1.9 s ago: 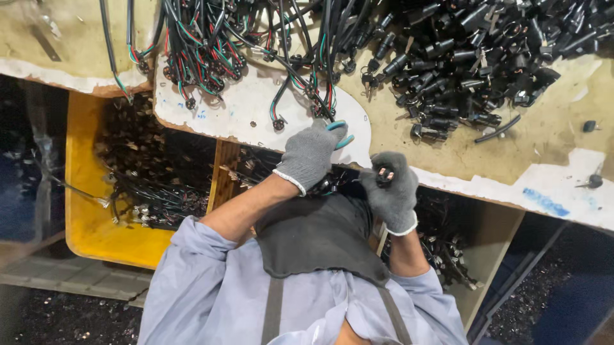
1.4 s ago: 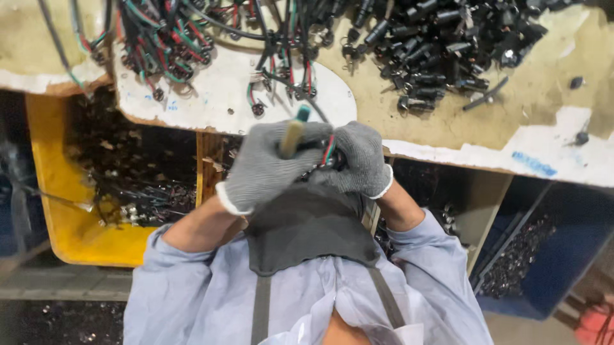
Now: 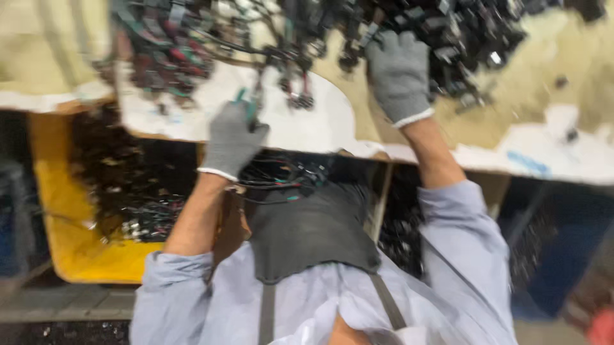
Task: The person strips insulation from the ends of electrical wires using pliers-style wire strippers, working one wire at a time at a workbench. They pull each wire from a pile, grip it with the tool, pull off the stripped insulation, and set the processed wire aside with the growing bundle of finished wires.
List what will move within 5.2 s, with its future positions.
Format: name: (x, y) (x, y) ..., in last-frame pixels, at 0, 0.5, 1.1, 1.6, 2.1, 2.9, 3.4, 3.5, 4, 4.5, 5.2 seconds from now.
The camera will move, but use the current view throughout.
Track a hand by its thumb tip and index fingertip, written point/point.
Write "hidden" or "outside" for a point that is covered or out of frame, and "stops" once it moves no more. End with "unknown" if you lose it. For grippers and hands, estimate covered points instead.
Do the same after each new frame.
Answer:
teal-handled pliers: (247, 105) (240, 87) (258, 108) (259, 145) (283, 151) (208, 185) (240, 118) (204, 108) (259, 108) (256, 107) (286, 150)
black key switch: hidden hidden (350, 132) (326, 163) (323, 160) hidden hidden hidden hidden hidden hidden
black cable with colored wires: (260, 81) (241, 55) (265, 86) (287, 113) (287, 115) (287, 132) (272, 152) (272, 139) (269, 187) (269, 185) hidden
black key switch: hidden hidden hidden hidden hidden hidden hidden hidden hidden (404, 113) (327, 176)
black cable with colored wires: hidden hidden hidden hidden hidden hidden hidden hidden hidden (258, 65) (316, 130)
left hand: (269, 123)/(252, 113) (262, 112)/(248, 102) (259, 112)/(248, 109) (288, 161)/(291, 145) (306, 172)/(308, 157) (277, 200)/(273, 188) (258, 120)/(254, 115) (231, 105)/(218, 96) (273, 118)/(269, 112) (263, 113)/(262, 101) (307, 170)/(309, 151)
right hand: (376, 57)/(377, 52) (397, 40)/(415, 29) (337, 139)/(343, 121) (307, 174)/(319, 155) (308, 173)/(322, 157) (293, 204)/(305, 183) (312, 196)/(308, 191) (305, 199)/(297, 191) (311, 197)/(310, 181) (408, 122)/(415, 109) (313, 200)/(319, 159)

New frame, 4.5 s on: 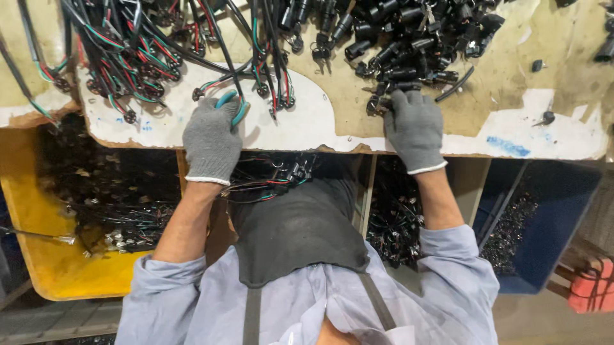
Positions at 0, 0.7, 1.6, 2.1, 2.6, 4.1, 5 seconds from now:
teal-handled pliers: (231, 106) (263, 150) (280, 106) (255, 106) (189, 110) (184, 136) (291, 136)
black key switch: (384, 103) (308, 173) hidden hidden hidden hidden hidden
black cable with colored wires: (230, 62) (294, 127) (265, 186) hidden hidden hidden hidden
black key switch: hidden hidden hidden (352, 45) (336, 86) (331, 99) hidden
black cable with colored wires: hidden hidden hidden (255, 61) (235, 83) (250, 81) (296, 85)
left hand: (239, 112)/(238, 100) (286, 169)/(287, 150) (301, 126)/(290, 107) (257, 116)/(258, 103) (225, 124)/(223, 105) (239, 141)/(228, 113) (296, 145)/(299, 126)
right hand: (388, 113)/(394, 99) (295, 199)/(299, 156) (284, 216)/(273, 188) (350, 58)/(353, 41) (316, 91)/(328, 69) (313, 102)/(325, 77) (299, 174)/(301, 148)

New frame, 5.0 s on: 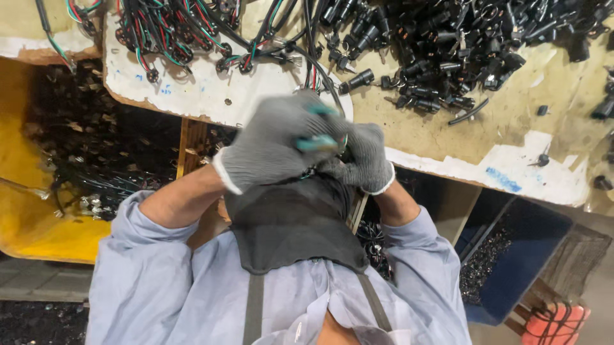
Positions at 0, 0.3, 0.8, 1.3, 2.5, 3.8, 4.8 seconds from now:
teal-handled pliers: (319, 129) (282, 176) (307, 84) (278, 90) (224, 135) (183, 145) (303, 298)
black key switch: hidden hidden (327, 141) (341, 125) hidden hidden hidden
black cable with colored wires: (327, 81) (303, 108) (237, 113) (289, 134) hidden hidden hidden
black key switch: hidden hidden hidden (365, 114) (344, 161) (317, 174) hidden
black cable with colored wires: hidden hidden hidden (292, 53) (296, 98) (313, 167) (248, 157)
left hand: (322, 139)/(328, 121) (326, 220)/(337, 204) (316, 109)/(297, 88) (282, 101)/(283, 87) (290, 148)/(283, 117) (271, 181)/(265, 168) (294, 273)/(311, 260)
right hand: (314, 169)/(320, 144) (309, 188)/(315, 169) (328, 138)/(329, 119) (354, 111)/(376, 113) (345, 162)/(349, 158) (298, 189)/(315, 170) (278, 217)/(279, 192)

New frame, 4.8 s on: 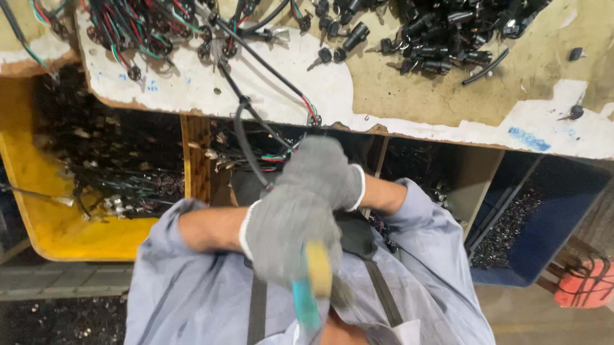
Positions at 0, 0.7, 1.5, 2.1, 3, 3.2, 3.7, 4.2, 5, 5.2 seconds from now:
teal-handled pliers: (312, 283) (288, 91) (280, 87) (189, 124) (286, 231) (287, 136) (287, 80) (271, 69) (255, 82) (254, 78)
black key switch: (355, 37) (356, 31) (354, 129) (320, 149) hidden hidden hidden hidden hidden hidden
black cable with colored wires: (269, 69) (270, 45) (262, 42) (289, 72) (267, 110) (188, 140) (263, 158) hidden hidden hidden
black key switch: hidden hidden hidden hidden hidden hidden hidden (361, 0) (436, 92) hidden
black cable with colored wires: hidden hidden hidden hidden hidden hidden (289, 23) (282, 9) (261, 9) (262, 6)
left hand: (301, 258)/(318, 244) (297, 103)/(286, 86) (295, 94)/(294, 80) (259, 121)/(252, 95) (309, 255)/(317, 239) (317, 167)/(310, 147) (293, 85)/(283, 78) (288, 81)/(282, 60) (270, 83)/(267, 74) (269, 85)/(263, 79)
right hand: (284, 202)/(282, 176) (340, 20)/(368, 18) (325, 124)/(346, 116) (298, 169)/(311, 136) (292, 183)/(295, 168) (300, 202)/(291, 168) (287, 178)/(284, 160) outside (435, 85)/(440, 85) (585, 50)/(586, 46)

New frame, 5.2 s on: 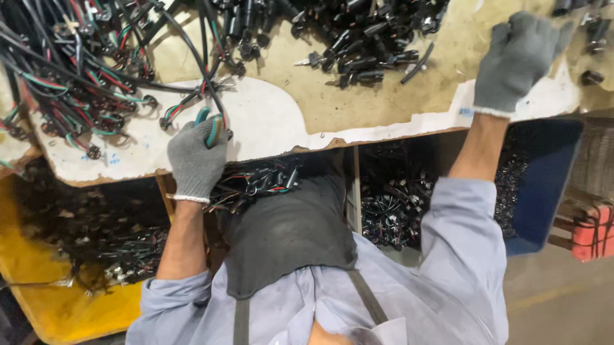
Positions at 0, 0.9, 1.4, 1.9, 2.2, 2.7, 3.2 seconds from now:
teal-handled pliers: (209, 126) (206, 132) (225, 164) (255, 151) (174, 222) (161, 116) (218, 128)
black key switch: (365, 76) (363, 84) (292, 169) (287, 160) hidden hidden hidden
black cable with colored wires: (200, 62) (199, 67) (244, 111) (300, 103) (283, 127) (226, 219) hidden
left hand: (225, 129)/(219, 124) (224, 132)/(218, 125) (258, 167)/(255, 142) (270, 160)/(277, 135) (254, 230)/(257, 208) (190, 120)/(168, 114) (230, 130)/(223, 122)
right hand: (495, 30)/(493, 26) (367, 95)/(375, 76) (291, 189)/(285, 150) (275, 189)/(268, 146) (278, 192)/(276, 176) (270, 210)/(266, 186) (249, 12)/(276, 3)

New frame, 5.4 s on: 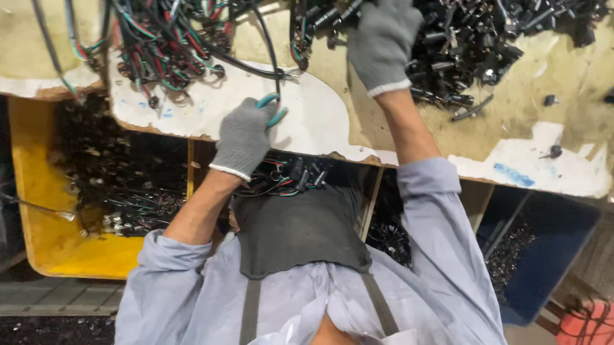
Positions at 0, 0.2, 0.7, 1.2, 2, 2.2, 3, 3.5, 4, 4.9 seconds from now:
teal-handled pliers: (272, 108) (271, 112) (261, 126) (218, 177) (274, 77) (281, 111) (280, 133) (210, 181) (334, 92) (297, 106)
black key switch: hidden (396, 43) (322, 156) hidden hidden hidden hidden hidden hidden hidden
black cable with colored wires: (272, 53) (272, 59) (288, 88) (305, 119) hidden hidden hidden hidden hidden hidden
black cable with colored wires: hidden hidden hidden hidden (292, 39) (301, 66) (320, 99) (321, 127) (279, 182) hidden
black cable with colored wires: hidden hidden hidden hidden hidden (335, 60) (335, 60) (335, 60) (335, 60) (316, 69)
left hand: (282, 117)/(279, 106) (279, 116)/(277, 105) (287, 151)/(292, 131) (282, 207)/(285, 206) (301, 70)/(289, 74) (293, 124)/(284, 114) (302, 154)/(307, 129) (279, 203)/(286, 173) (351, 111)/(336, 101) (306, 122)/(301, 110)

